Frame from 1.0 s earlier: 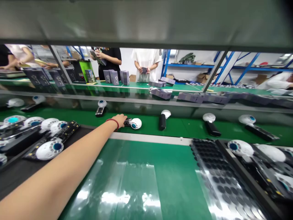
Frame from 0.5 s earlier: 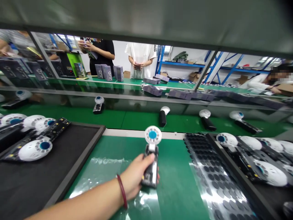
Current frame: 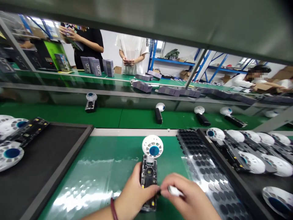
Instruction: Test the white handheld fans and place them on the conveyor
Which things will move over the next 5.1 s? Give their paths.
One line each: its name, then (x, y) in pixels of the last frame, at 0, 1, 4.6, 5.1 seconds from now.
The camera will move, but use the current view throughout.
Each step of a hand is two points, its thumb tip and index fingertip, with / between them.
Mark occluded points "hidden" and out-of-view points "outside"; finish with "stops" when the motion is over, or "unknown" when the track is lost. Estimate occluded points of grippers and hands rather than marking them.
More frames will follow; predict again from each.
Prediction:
white handheld fan with black handle: (150, 171) (152, 167) (130, 106) (130, 106)
white handheld fan with black handle: hidden hidden (139, 103) (154, 114)
white USB charging cable: (174, 191) (158, 179) hidden hidden
left hand: (158, 187)/(149, 166) (157, 186)/(152, 169) (145, 111)/(143, 108) (149, 114)/(149, 113)
right hand: (166, 186)/(160, 189) (161, 178)/(152, 179) unknown

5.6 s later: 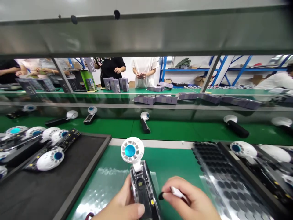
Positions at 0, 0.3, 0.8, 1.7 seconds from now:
white handheld fan with black handle: (140, 180) (145, 191) (146, 194) (140, 193)
white USB charging cable: (178, 193) (160, 197) (155, 205) (158, 194)
small round black sticker: (161, 196) (148, 200) hidden hidden
left hand: (141, 206)/(146, 172) (147, 219)/(144, 183) (146, 218)/(146, 184) (140, 191)/(146, 189)
right hand: (167, 192)/(164, 194) (154, 198)/(149, 201) (153, 205)/(145, 211) (160, 193)/(156, 196)

